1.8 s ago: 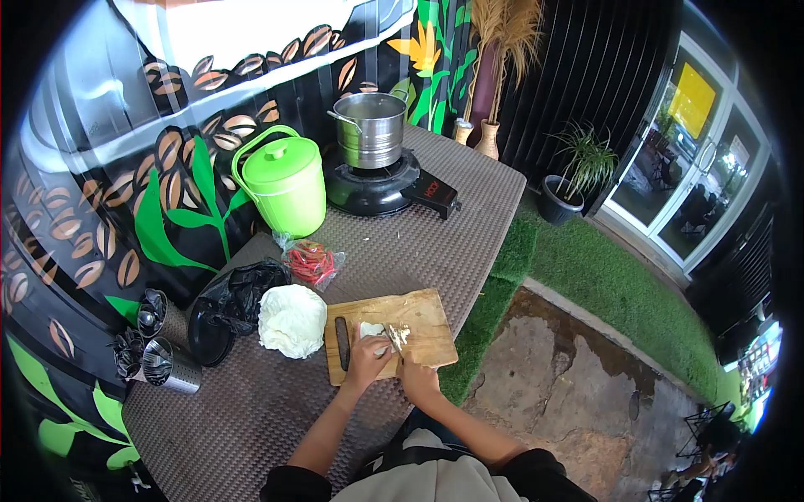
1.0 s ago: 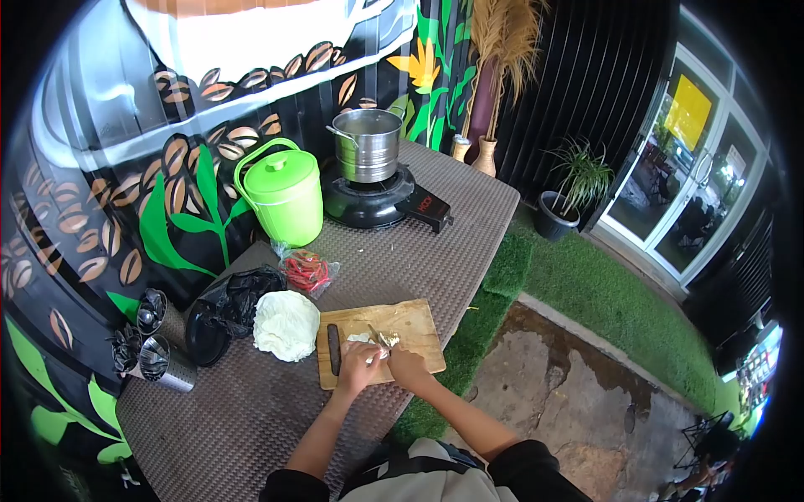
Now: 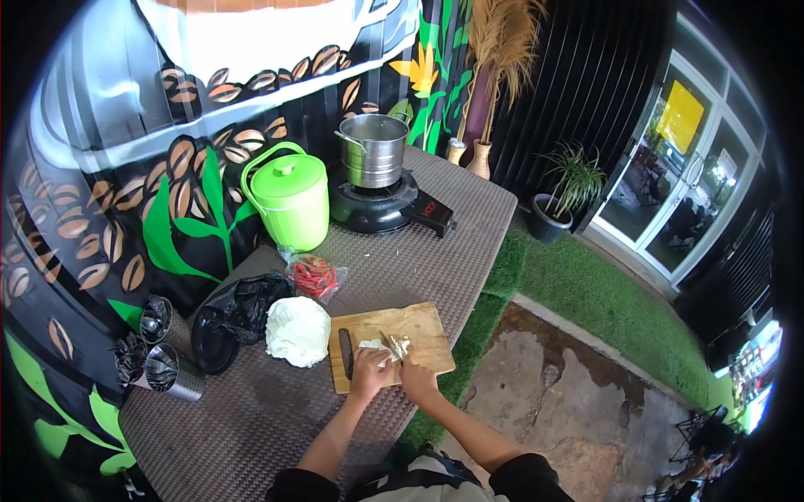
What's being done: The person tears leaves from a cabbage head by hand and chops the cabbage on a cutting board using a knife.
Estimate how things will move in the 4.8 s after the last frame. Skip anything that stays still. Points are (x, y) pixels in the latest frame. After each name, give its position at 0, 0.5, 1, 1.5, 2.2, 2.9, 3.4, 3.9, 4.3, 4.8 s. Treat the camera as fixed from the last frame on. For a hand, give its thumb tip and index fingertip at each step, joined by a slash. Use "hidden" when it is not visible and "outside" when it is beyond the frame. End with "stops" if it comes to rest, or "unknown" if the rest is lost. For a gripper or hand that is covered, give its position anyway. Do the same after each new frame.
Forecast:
kitchen knife: (393, 348) (389, 350) (394, 357) (392, 356) (392, 355) (409, 357) (405, 354) (411, 356) (412, 357) (405, 360)
bunch of torn cabbage leaves: (373, 348) (372, 348) (375, 349) (375, 349) (375, 350) (381, 358) (366, 364) (350, 362) stops
right hand: (402, 366)/(411, 363) (404, 373)/(409, 367) (404, 377)/(410, 372) (401, 378)/(410, 373) (402, 373)/(410, 369) (413, 377)/(423, 375) (410, 374)/(420, 372) (418, 379)/(425, 380) stops

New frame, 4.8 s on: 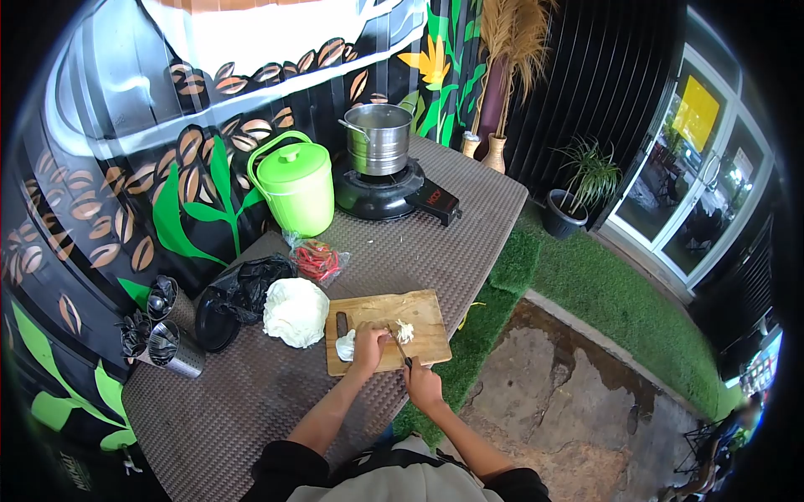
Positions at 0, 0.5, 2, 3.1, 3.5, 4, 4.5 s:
kitchen knife: (398, 345) (399, 345) (391, 334) (393, 336) (392, 333) stops
right hand: (405, 368)/(415, 365) (404, 368)/(414, 366) (397, 354)/(407, 353) (396, 358)/(407, 356) (396, 353)/(407, 352) stops

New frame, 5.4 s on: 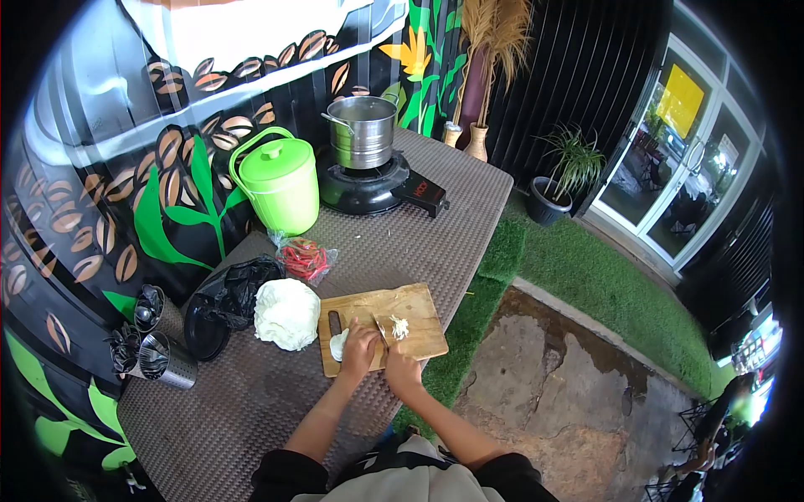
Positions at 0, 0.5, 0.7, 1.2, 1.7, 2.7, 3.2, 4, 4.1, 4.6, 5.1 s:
bunch of torn cabbage leaves: (338, 345) (338, 345) (338, 345) (338, 345) (338, 345) (338, 345) (338, 345) (338, 345) (338, 345) (348, 345) (360, 338)
left hand: (377, 338)/(378, 336) (378, 339)/(377, 338) (377, 340)/(376, 339) (377, 342)/(377, 339) (377, 342)/(376, 340) (377, 342)/(375, 340) (377, 343)/(376, 341) (377, 344)/(373, 343) (377, 344)/(373, 342) (354, 354)/(346, 333) (364, 352)/(356, 328)

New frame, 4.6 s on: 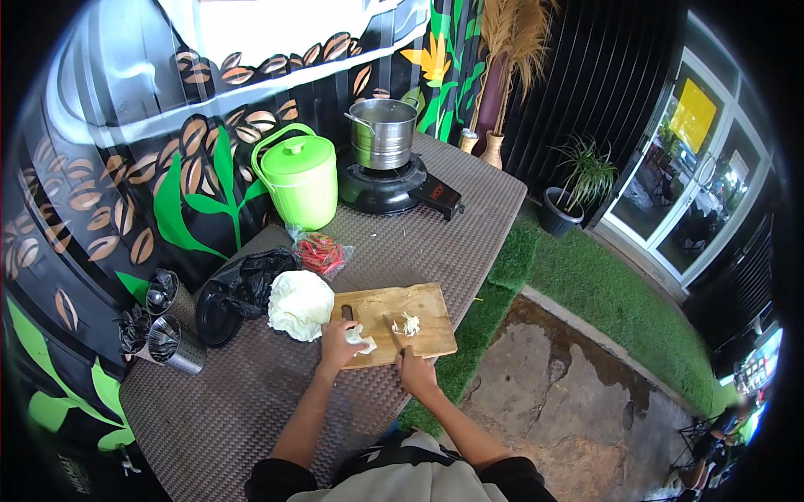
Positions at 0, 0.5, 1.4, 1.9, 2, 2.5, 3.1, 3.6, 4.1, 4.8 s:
bunch of torn cabbage leaves: (359, 339) (372, 333) (384, 325) stops
left hand: (365, 347)/(358, 326) (376, 346)/(369, 321) (397, 334)/(398, 329) stops

